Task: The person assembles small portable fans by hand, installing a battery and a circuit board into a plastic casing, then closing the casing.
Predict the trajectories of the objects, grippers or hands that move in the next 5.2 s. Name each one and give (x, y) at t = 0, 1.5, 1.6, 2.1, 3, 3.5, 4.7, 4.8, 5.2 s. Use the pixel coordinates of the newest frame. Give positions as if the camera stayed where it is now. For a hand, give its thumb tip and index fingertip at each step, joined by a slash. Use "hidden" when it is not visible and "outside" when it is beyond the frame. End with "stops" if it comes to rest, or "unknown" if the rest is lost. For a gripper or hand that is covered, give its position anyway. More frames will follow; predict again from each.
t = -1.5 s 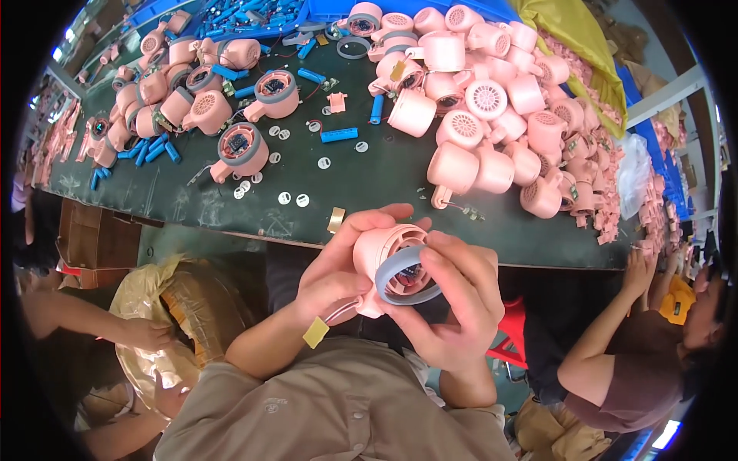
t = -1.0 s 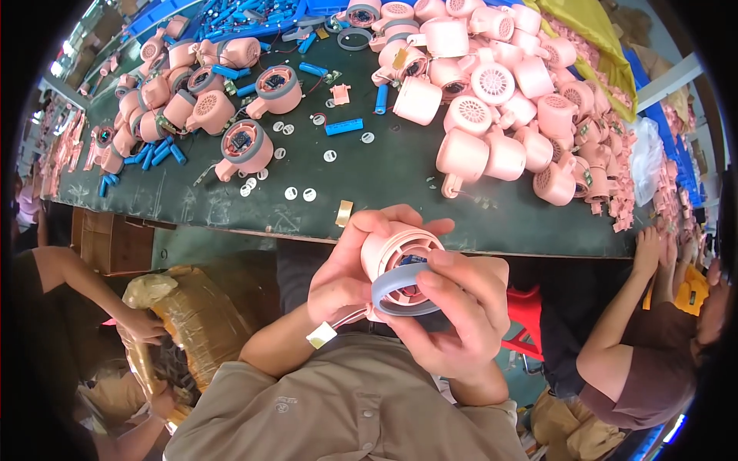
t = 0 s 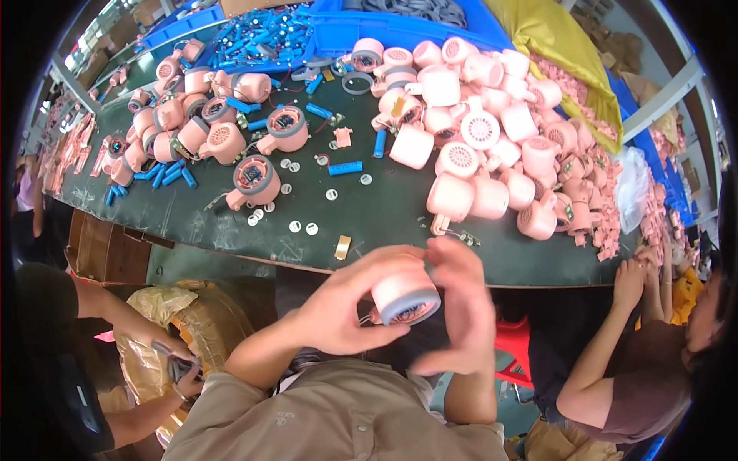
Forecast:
pink fan casing: (402, 290) (202, 156) (204, 155) (203, 161) stops
gray plastic ring: (411, 308) hidden hidden (200, 157) stops
pink fan casing: (451, 197) (384, 202) (386, 205) (400, 210) (353, 211) (361, 259) (415, 271) stops
gray plastic ring: hidden hidden hidden hidden (538, 218) (509, 246) (413, 293) stops
left hand: (406, 323)/(424, 264) (243, 144)/(253, 122) (245, 146)/(253, 127) (241, 189)/(229, 170) (366, 246)/(347, 175) (321, 246)/(379, 231) (382, 238)/(419, 233) (384, 240)/(421, 236) (383, 248)/(419, 240)
right hand: (427, 351)/(434, 256) (380, 228)/(389, 183) (383, 229)/(393, 184) (400, 69)/(406, 67) (563, 224)/(542, 171) (542, 261)/(523, 210) (389, 306)/(432, 277) (386, 307)/(434, 279) (382, 311)/(440, 274)

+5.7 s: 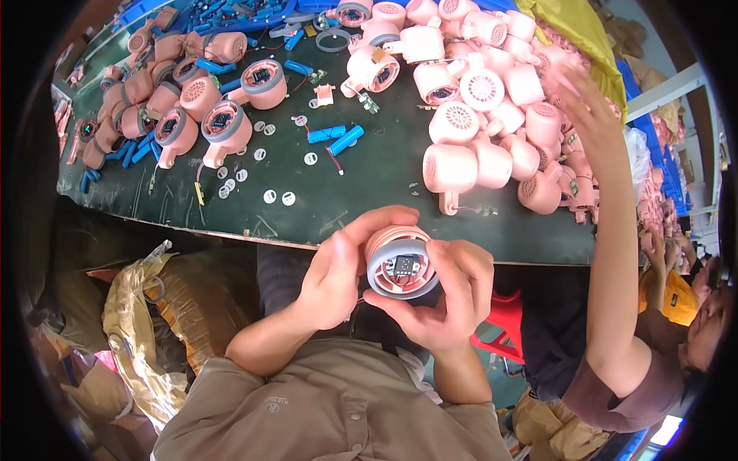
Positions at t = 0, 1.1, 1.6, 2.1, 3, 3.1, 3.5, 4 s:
pink fan casing: (399, 256) (359, 267) (256, 151) (231, 147) stops
gray plastic ring: (405, 269) (368, 291) (259, 150) (226, 142) stops
pink fan casing: (450, 168) (450, 168) (435, 177) (404, 195) (405, 203) (400, 203) (386, 240) (417, 262)
gray plastic ring: (333, 39) (333, 39) (333, 39) (331, 40) (531, 228) (526, 231) (528, 250) (439, 273)
left hand: (364, 242)/(409, 217) (386, 283)/(390, 271) (253, 147)/(256, 130) (315, 50)/(316, 43) (436, 254)/(392, 159) (428, 247)/(388, 166) (393, 285)/(403, 188) (397, 280)/(426, 218)
right hand: (368, 289)/(430, 245) (443, 222)/(343, 228) (438, 210)/(456, 168) (400, 226)/(392, 188) (573, 250)/(548, 185) (568, 251)/(555, 194) (565, 263)/(542, 201) (402, 289)/(448, 260)

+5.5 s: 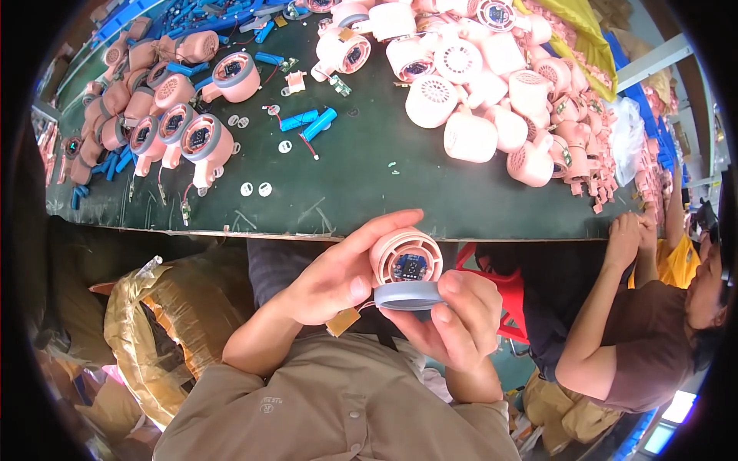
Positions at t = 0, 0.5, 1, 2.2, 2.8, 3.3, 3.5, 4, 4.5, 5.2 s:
pink fan casing: (406, 260) (405, 261) (411, 299) (245, 141) stops
gray plastic ring: (409, 296) (411, 288) (419, 325) (240, 134) stops
pink fan casing: (344, 51) (344, 51) (344, 51) (343, 47) (284, 103) (363, 221) (372, 226) (381, 237) (380, 236) (403, 285)
gray plastic ring: hidden hidden hidden outside (509, 191) (479, 214) (458, 220) (387, 261) (385, 263) (415, 315)
left hand: (367, 286)/(412, 214) (364, 286)/(410, 215) (409, 310)/(436, 282) (351, 66)/(336, 62) (281, 99)/(292, 69) (372, 254)/(360, 178) (375, 273)/(365, 178) (375, 297)/(378, 182) (373, 298)/(375, 181) (395, 311)/(424, 274)
right hand: (390, 297)/(432, 304) (384, 295)/(429, 291) (499, 301)/(423, 227) outside (554, 197)/(536, 150) (536, 239)/(491, 166) (464, 263)/(472, 201) (382, 275)/(393, 240) (366, 277)/(397, 246) (503, 261)/(380, 228)

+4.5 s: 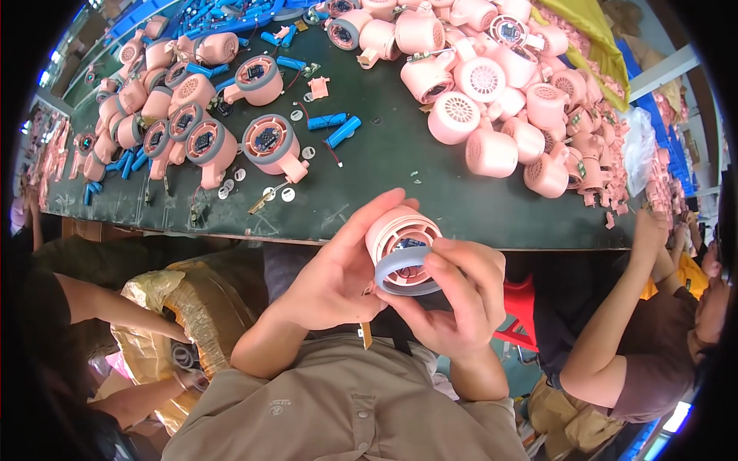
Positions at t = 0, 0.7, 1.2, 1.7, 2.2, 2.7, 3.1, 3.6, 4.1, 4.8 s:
pink fan casing: (404, 244) (425, 293) (333, 180) (309, 160) (288, 143) stops
gray plastic ring: (409, 271) (436, 321) (338, 179) (309, 157) (284, 138) stops
pink fan casing: (378, 39) (378, 39) (378, 39) (378, 39) (368, 39) (366, 165) (405, 233) (408, 228) stops
gray plastic ring: hidden hidden hidden (421, 64) (412, 211) (513, 214) (513, 257) (467, 272) (421, 271) (421, 268)
left hand: (394, 303)/(399, 190) (414, 316)/(445, 282) (321, 174)/(323, 139) (337, 83)/(332, 56) (378, 63)/(376, 27) (377, 210)/(356, 119) (411, 283)/(391, 186) (406, 268)/(391, 186) (369, 252)/(388, 185) (351, 256)/(394, 190)
right hand: (388, 284)/(423, 255) (523, 272)/(404, 237) (291, 22)/(300, 11) (440, 29)/(414, 35) (400, 231)/(425, 187) (551, 223)/(536, 173) (556, 265)/(535, 202) (435, 320)/(483, 235) (395, 273)/(448, 240) (387, 264)/(457, 255)

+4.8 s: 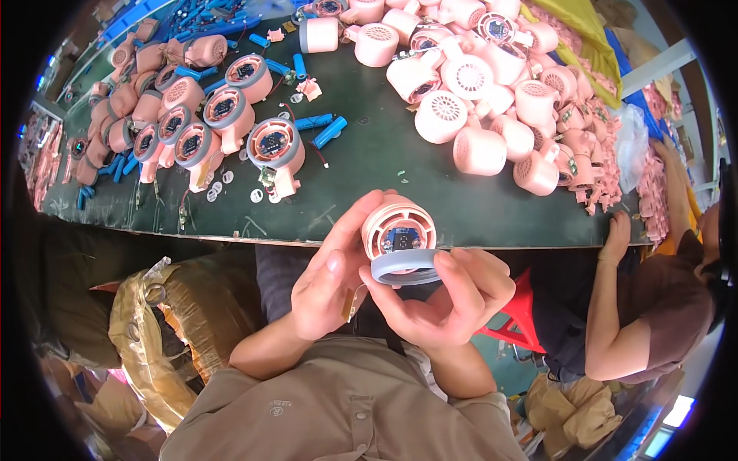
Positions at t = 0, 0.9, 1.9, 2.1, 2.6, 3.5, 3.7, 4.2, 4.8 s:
pink fan casing: (398, 230) (395, 240) (361, 204) (303, 140) (301, 153) (283, 154) stops
gray plastic ring: (407, 267) (399, 267) (379, 232) (317, 158) (313, 152) (281, 147) stops
pink fan casing: (442, 115) (442, 115) (442, 115) (442, 115) (442, 115) (431, 129) (415, 134) (399, 250) (400, 239)
gray plastic ring: hidden hidden hidden hidden hidden (465, 222) (469, 204) (483, 229) (481, 234)
left hand: (334, 255)/(379, 189) (326, 260)/(377, 197) (382, 245)/(384, 198) (333, 180)/(323, 124) (306, 156)/(314, 129) (435, 149)/(431, 100) (420, 130)/(402, 115) (398, 293)/(394, 226) (367, 291)/(373, 261)
right hand: (373, 263)/(441, 253) (368, 267)/(425, 250) (374, 146)/(367, 170) (310, 56)/(301, 115) (364, 26)/(373, 14) (440, 229)/(470, 195) (460, 208)/(470, 186) (526, 225)/(490, 183) (520, 250)/(493, 191)

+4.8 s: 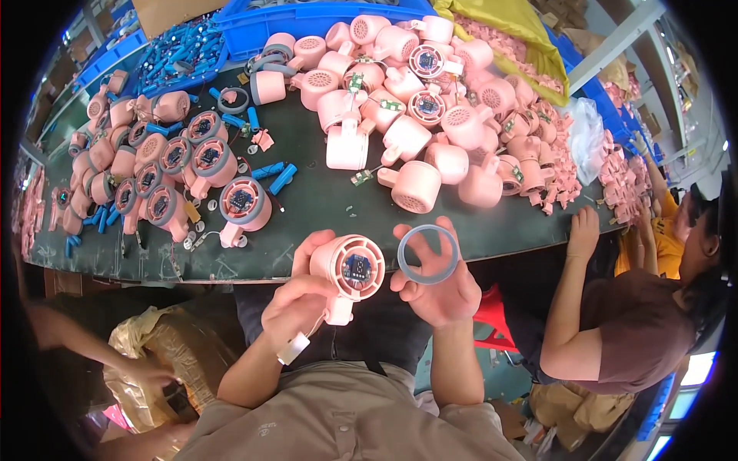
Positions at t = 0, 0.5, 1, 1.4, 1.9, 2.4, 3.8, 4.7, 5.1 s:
pink fan casing: (244, 204) (244, 204) (244, 204) (244, 204) (244, 204) (244, 204) (244, 204) (230, 180) (256, 174)
gray plastic ring: (241, 199) (241, 199) (241, 199) (241, 199) (241, 199) (241, 199) (241, 199) (229, 177) (257, 171)
pink fan casing: (348, 269) (335, 262) (331, 263) (318, 269) (315, 277) (303, 279) (236, 239) (160, 199) (160, 199)
gray plastic ring: (428, 254) (410, 262) (348, 292) (321, 297) (325, 300) (304, 289) (232, 244) (163, 194) (163, 194)
left hand: (327, 317)/(328, 290) (350, 298)/(321, 232) (332, 284)/(338, 230) (289, 292)/(324, 229) (287, 297)/(326, 235) (331, 317)/(333, 253) (295, 240)/(287, 202) (254, 216)/(232, 180) (287, 220)/(262, 177)
right hand: (468, 263)/(434, 212) (426, 307)/(420, 216) (368, 301)/(395, 251) (338, 305)/(366, 277) (343, 310)/(365, 282) (342, 306)/(350, 259) (294, 196)/(289, 178) (202, 75)/(204, 63) (194, 78)/(198, 74)

